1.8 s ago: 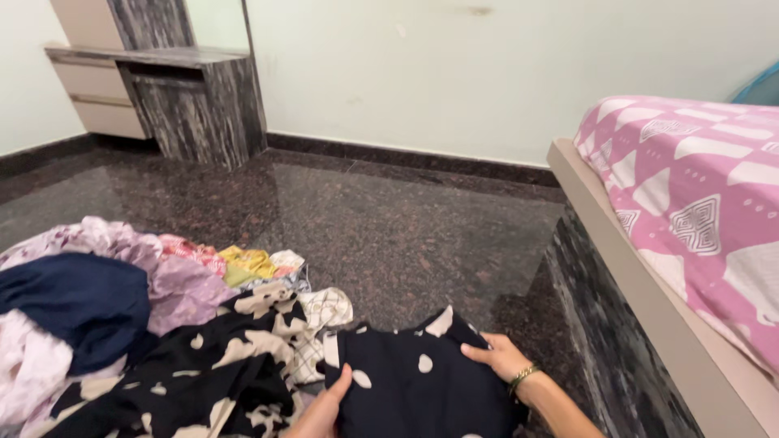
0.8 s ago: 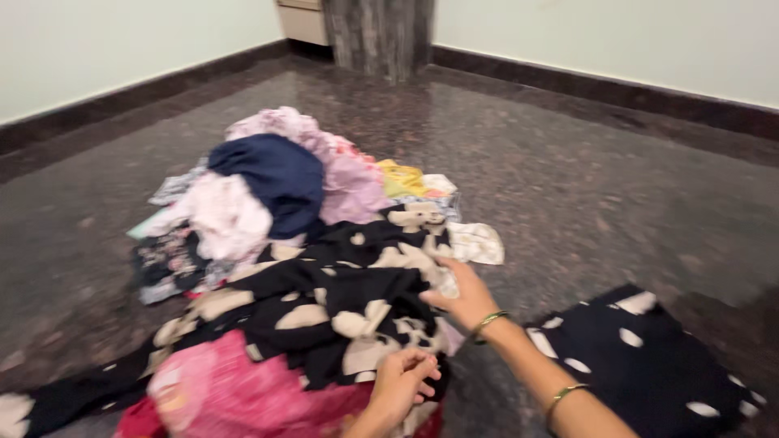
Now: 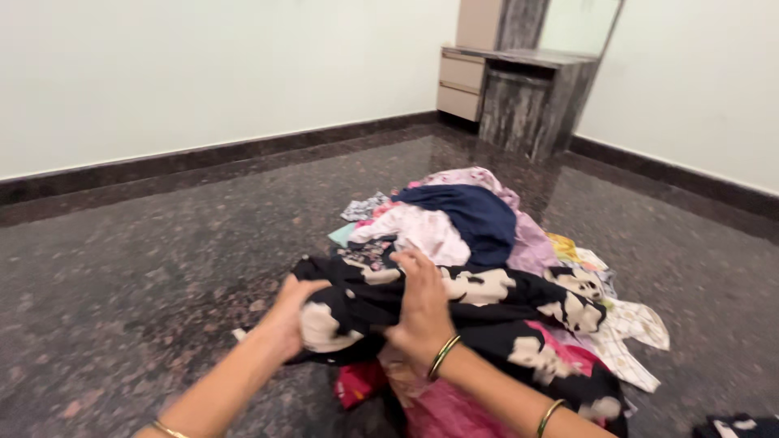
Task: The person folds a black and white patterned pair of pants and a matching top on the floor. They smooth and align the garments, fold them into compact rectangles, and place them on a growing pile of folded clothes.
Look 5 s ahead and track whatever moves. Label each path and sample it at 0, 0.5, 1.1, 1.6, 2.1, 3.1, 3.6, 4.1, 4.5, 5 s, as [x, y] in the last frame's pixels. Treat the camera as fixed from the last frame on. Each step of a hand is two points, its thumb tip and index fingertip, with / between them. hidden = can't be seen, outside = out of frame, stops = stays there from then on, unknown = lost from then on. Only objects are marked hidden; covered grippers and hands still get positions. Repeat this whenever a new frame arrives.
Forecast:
black long-sleeved top with cream flowers: [469, 310] [193, 326] outside outside outside [23, 357] [141, 395] [77, 421] [69, 409] [54, 415]
left hand: [330, 280]/[341, 280] outside outside outside outside/[147, 384] outside outside outside [120, 408]/[152, 410] [172, 437]/[107, 405]
right hand: [387, 318]/[399, 262] [375, 253]/[383, 235] outside [244, 430]/[236, 430] [322, 432]/outside [268, 272]/[281, 239] [321, 422]/[315, 411] outside outside/[191, 417] [185, 293]/[172, 307]

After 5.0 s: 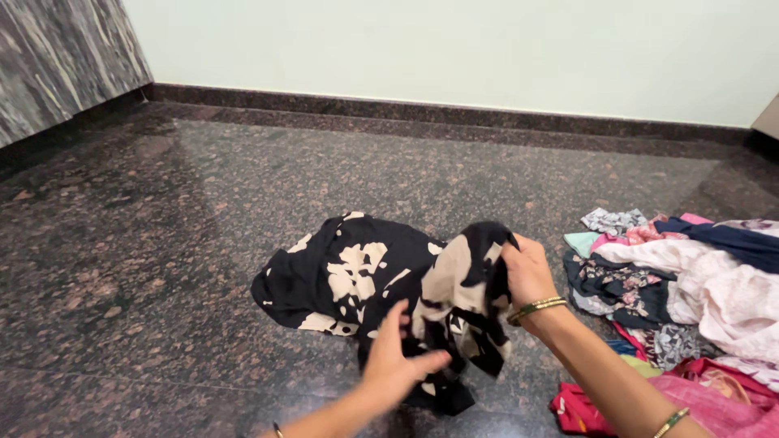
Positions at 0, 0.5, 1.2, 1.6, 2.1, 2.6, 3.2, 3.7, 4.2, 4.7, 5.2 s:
black long-sleeved top with cream flowers: [396, 292] [404, 266] [457, 317] [420, 302] [430, 273] [470, 279] [472, 211] [522, 167] [493, 153] [476, 235] [447, 285]
left hand: [444, 357]/[402, 298] [417, 312]/[371, 274] [509, 255]/[495, 250] [467, 169]/[484, 192] [366, 136]/[376, 144] [369, 137]/[324, 121] outside outside outside outside [533, 124]/[513, 113]
right hand: [497, 242]/[481, 248] [563, 180]/[547, 170] [528, 219]/[502, 205] [496, 279]/[525, 261] [547, 217]/[546, 211] [641, 255]/[655, 228] outside unknown

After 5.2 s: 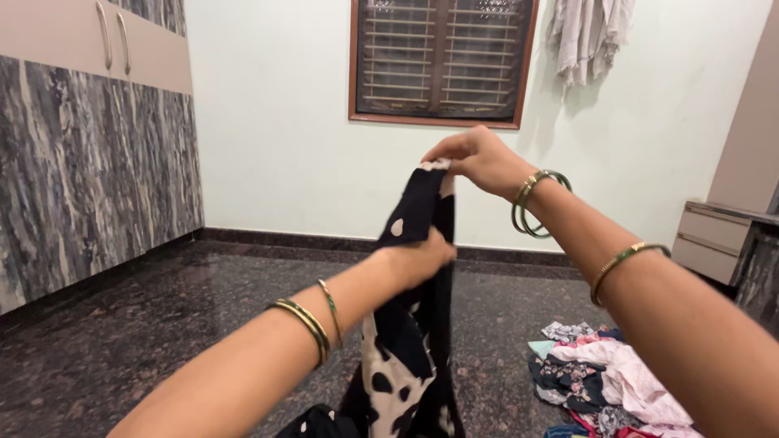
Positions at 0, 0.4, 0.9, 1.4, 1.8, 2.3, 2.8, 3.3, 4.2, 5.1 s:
black long-sleeved top with cream flowers: [411, 335] [397, 327] [381, 298] [398, 311] [404, 305] [402, 304] [393, 295] [389, 305] [452, 315] [415, 282]
left hand: [447, 257]/[439, 252] [405, 168]/[418, 171] [278, 104]/[290, 105] [302, 120]/[301, 122] [366, 94]/[359, 103] [370, 85]/[360, 97] [351, 60]/[344, 72] [311, 97]/[307, 104] [301, 260]/[277, 247] [211, 203]/[218, 213]
right hand: [446, 170]/[429, 160] [420, 264]/[412, 244] [523, 265]/[511, 255] [544, 272]/[535, 247] [485, 307]/[468, 303] [473, 282]/[480, 263] [470, 296]/[474, 291] [520, 278]/[531, 283] [551, 134]/[545, 130] [571, 167]/[554, 174]

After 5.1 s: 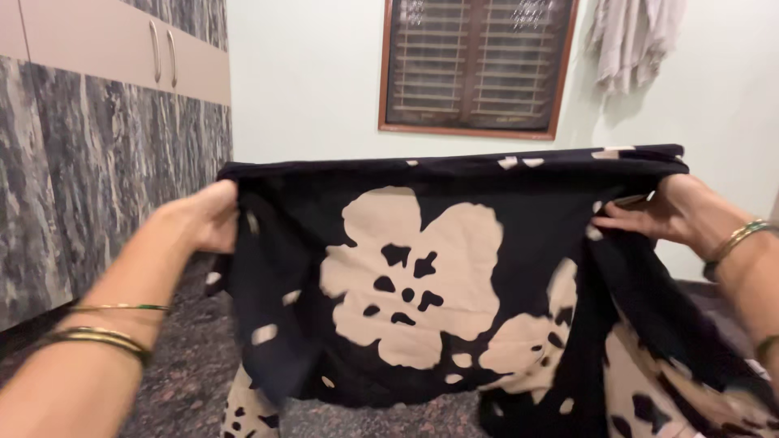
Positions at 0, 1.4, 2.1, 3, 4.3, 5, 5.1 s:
black long-sleeved top with cream flowers: [450, 298] [393, 407] [396, 414] [392, 421] stops
left hand: [241, 207]/[248, 217] outside outside outside outside outside outside
right hand: [636, 176]/[614, 184] outside outside outside outside outside outside

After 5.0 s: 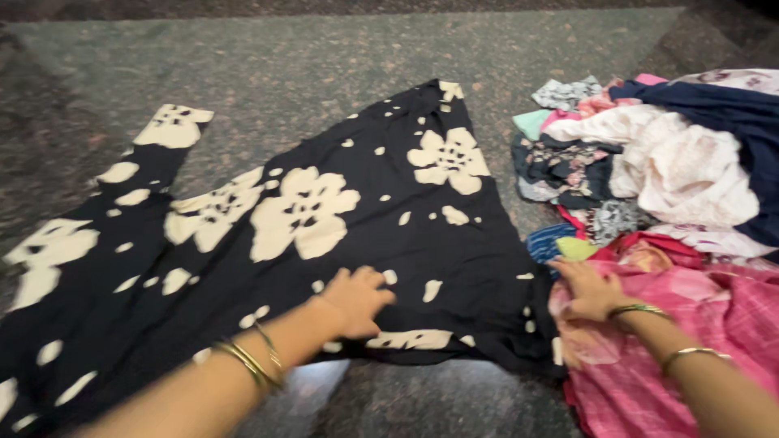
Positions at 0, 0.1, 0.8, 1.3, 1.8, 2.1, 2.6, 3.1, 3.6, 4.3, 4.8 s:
black long-sleeved top with cream flowers: [298, 255] [301, 257] [310, 258] [315, 253] [305, 262] [298, 266] [321, 262] [293, 258] [289, 256] [320, 238] [331, 242]
left hand: [376, 337]/[389, 303] [426, 363]/[446, 305] [514, 386]/[527, 366] [472, 362]/[484, 326] [493, 431]/[511, 384] [372, 300]/[375, 265] [155, 324]/[135, 299] [84, 430]/[14, 417] [54, 380]/[40, 377] [152, 218]/[140, 201] [328, 175]/[312, 156]
right hand: [566, 315]/[550, 260] [573, 324]/[555, 264] [570, 305]/[583, 285] [569, 316]/[572, 302] [607, 311]/[608, 300] [441, 285]/[428, 255] [432, 273]/[413, 268] [350, 233]/[342, 217] [242, 238]/[235, 227] [280, 210]/[281, 188] [401, 161]/[399, 148]

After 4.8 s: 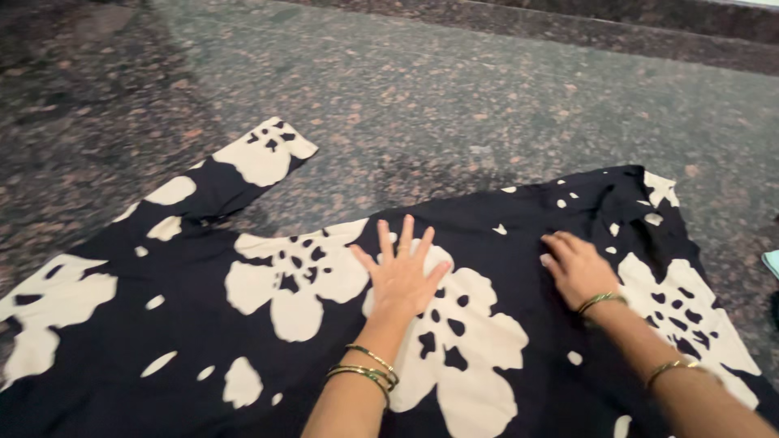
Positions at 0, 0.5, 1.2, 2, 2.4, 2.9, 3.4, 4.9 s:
black long-sleeved top with cream flowers: [420, 353] [415, 328] [416, 333] [430, 316] [411, 327] [413, 325] [421, 314] [385, 427]
left hand: [447, 267]/[430, 230] [442, 272]/[427, 228] [440, 272]/[424, 228] [441, 268]/[419, 227] [440, 269]/[417, 228] [438, 269]/[416, 228] [440, 267]/[418, 225] outside
right hand: [547, 263]/[546, 241] [626, 221]/[683, 189] [582, 227]/[590, 211] [696, 211]/[707, 202] [618, 216]/[635, 205] [677, 199]/[673, 188] [567, 257]/[571, 218] outside

